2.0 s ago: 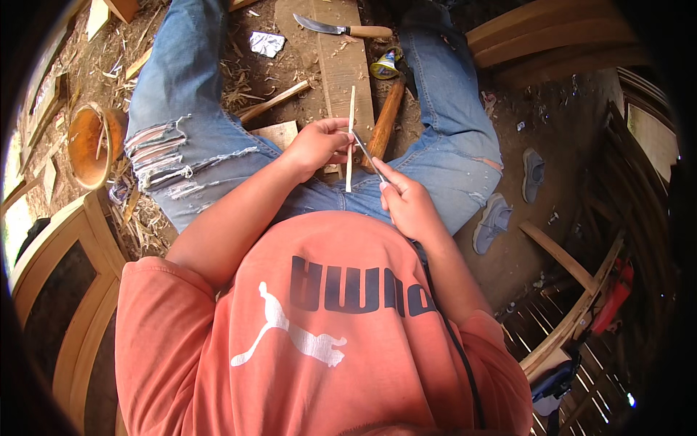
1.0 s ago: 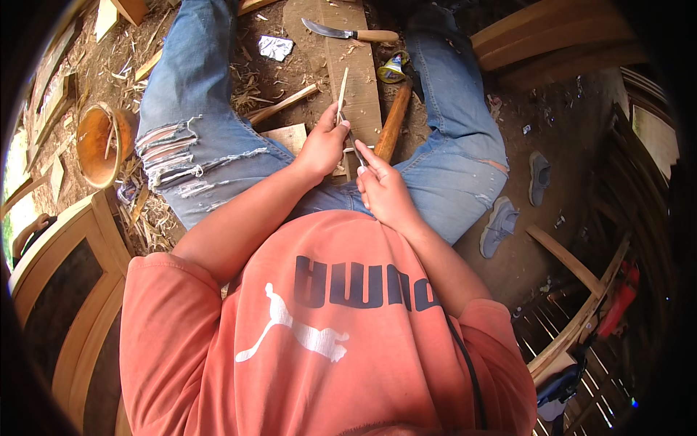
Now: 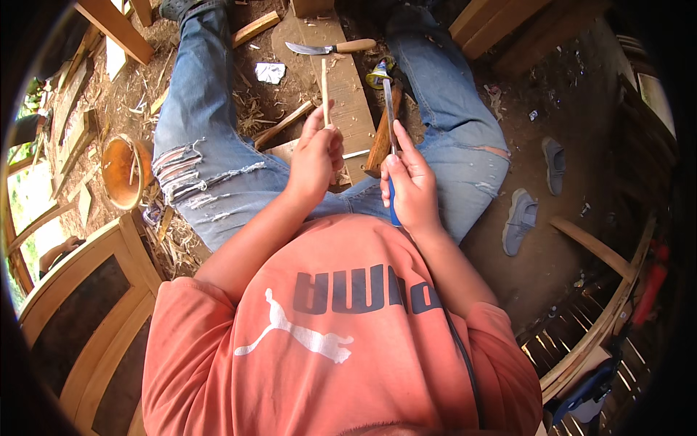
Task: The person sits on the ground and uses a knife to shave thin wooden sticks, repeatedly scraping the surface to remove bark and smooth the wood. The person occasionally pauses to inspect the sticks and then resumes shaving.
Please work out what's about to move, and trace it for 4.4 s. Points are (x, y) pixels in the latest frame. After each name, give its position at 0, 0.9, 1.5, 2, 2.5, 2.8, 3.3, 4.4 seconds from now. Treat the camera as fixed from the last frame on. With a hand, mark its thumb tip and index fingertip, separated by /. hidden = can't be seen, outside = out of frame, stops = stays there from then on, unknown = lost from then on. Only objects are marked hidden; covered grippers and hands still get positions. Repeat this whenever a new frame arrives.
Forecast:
thin pale wooden stick: (326, 109) (309, 100) (323, 93) (324, 96) (325, 98) (325, 98) (328, 109) (324, 117)
blue-handled straight blade tool: (392, 147) (342, 115) (341, 97) (361, 86) (367, 84) (376, 84) stops
curved knife with wooden handle: (332, 48) (332, 48) (332, 48) (332, 48) (332, 48) (336, 50) (381, 94) (347, 115)
left hand: (332, 127)/(335, 106) (307, 115)/(321, 118) (321, 113)/(333, 105) (322, 117)/(330, 104) (325, 120)/(324, 105) (326, 119)/(324, 108) (327, 125)/(330, 117) (322, 128)/(325, 131)
right hand: (386, 158)/(391, 124) (348, 127)/(357, 102) (356, 107)/(357, 84) (372, 98)/(378, 86) (379, 79)/(380, 62) (356, 53)/(345, 39) (383, 106)/(388, 104) (345, 120)/(359, 129)

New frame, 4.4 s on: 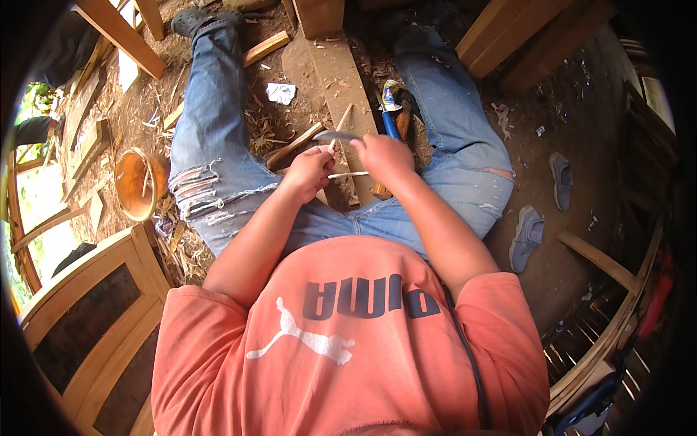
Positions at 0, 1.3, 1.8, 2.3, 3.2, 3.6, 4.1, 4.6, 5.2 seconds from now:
curved knife with wooden handle: (357, 137) (361, 126) (365, 121) (359, 124) (370, 115) (360, 120) (358, 125) (361, 125) (354, 131)
right hand: (354, 142)/(369, 150) (351, 136)/(365, 145) (356, 127)/(370, 136) (353, 131)/(368, 139) (360, 122)/(374, 132) (358, 123)/(372, 132) (357, 125)/(370, 133) (355, 131)/(368, 138) (350, 137)/(365, 144)

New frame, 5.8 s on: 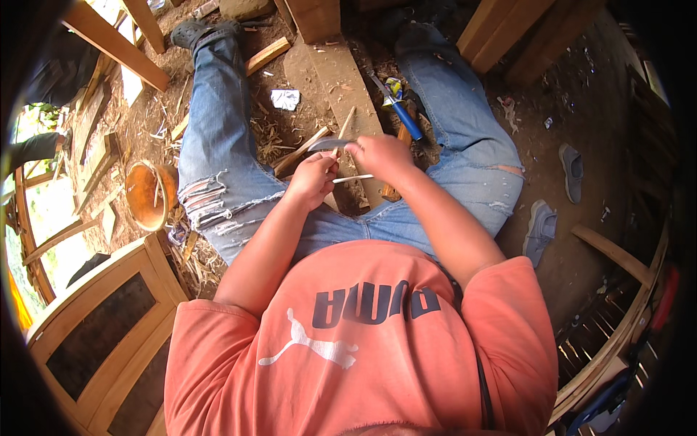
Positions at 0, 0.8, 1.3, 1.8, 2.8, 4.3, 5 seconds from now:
curved knife with wooden handle: (350, 144) (356, 129) (350, 136) (356, 128) (353, 127) (362, 124) (340, 148)
right hand: (352, 141)/(368, 146) (353, 131)/(368, 140) (349, 136)/(365, 145) (350, 134)/(366, 141) (347, 135)/(363, 142) (350, 133)/(367, 142) (338, 149)/(356, 152)

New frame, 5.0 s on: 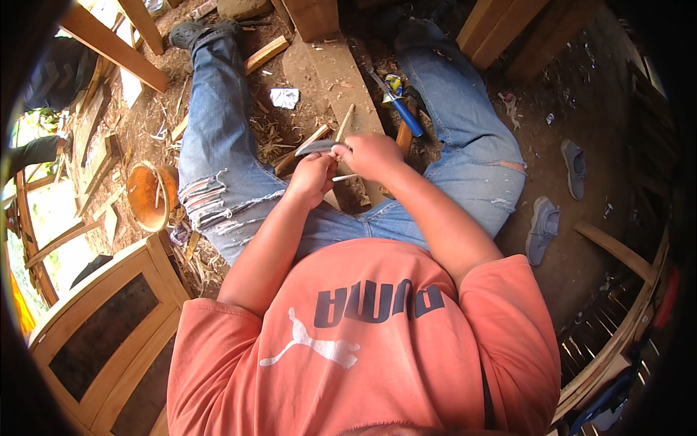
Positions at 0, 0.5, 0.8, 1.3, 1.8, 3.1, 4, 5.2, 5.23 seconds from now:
thin pale wooden stick: (340, 136) (338, 142) (339, 139) (338, 142) (341, 142) (348, 129) (352, 125) stops
curved knife with wooden handle: (341, 146) (367, 116) (342, 149) (362, 124) (363, 126) (370, 120) (368, 124) (384, 110) (384, 110)
left hand: (334, 155)/(335, 157) (336, 159)/(336, 158) (336, 158)/(335, 157) (336, 157)/(336, 156) (339, 154)/(345, 154) (343, 134)/(337, 146) (344, 133)/(342, 139) stops
right hand: (339, 147)/(357, 150) (365, 121)/(380, 131) (341, 152)/(359, 154) (356, 128)/(373, 137) (365, 128)/(368, 134) (370, 120)/(378, 129) (374, 123)/(381, 128) (378, 113)/(388, 120) (380, 109)/(390, 116)

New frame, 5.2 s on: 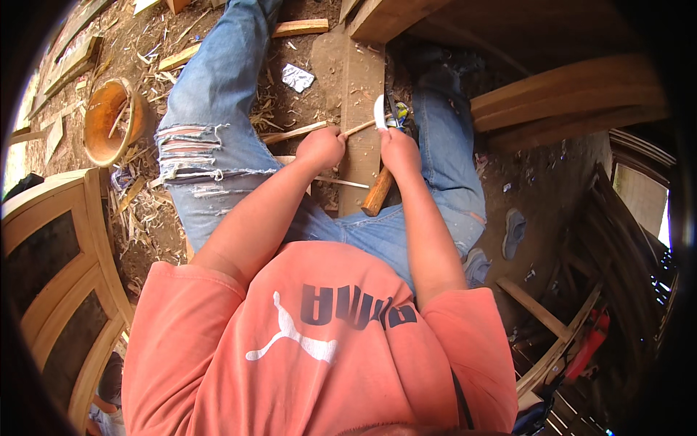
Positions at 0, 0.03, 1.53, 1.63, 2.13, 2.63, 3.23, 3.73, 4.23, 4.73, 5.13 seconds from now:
curved knife with wooden handle: (383, 130) (384, 130) (366, 138) (385, 130) (387, 127) (385, 129) (379, 131) (384, 128) (372, 135) (387, 132) (384, 130)

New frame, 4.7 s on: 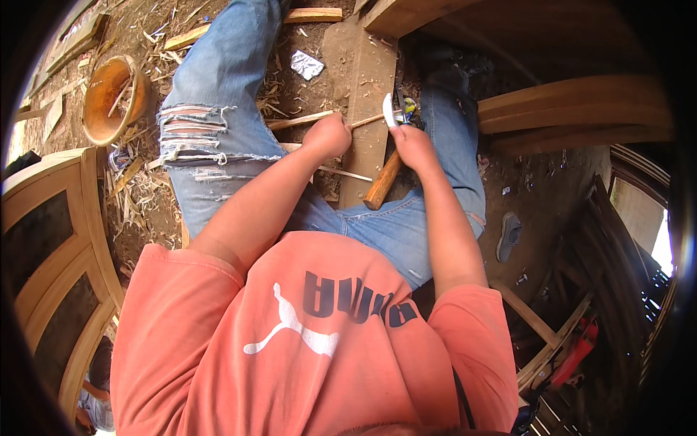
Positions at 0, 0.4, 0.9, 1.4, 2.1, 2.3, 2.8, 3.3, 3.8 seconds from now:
curved knife with wooden handle: (393, 126) (390, 124) (396, 122) (383, 126) (372, 136) (372, 138) (389, 134) (391, 131) (397, 124)
right hand: (394, 124)/(399, 136) (389, 125)/(392, 136) (387, 123)/(390, 135) (381, 127)/(382, 136) (372, 135)/(376, 147) (378, 135)/(380, 147) (387, 133)/(386, 144) (391, 130)/(390, 147) (397, 124)/(394, 136)

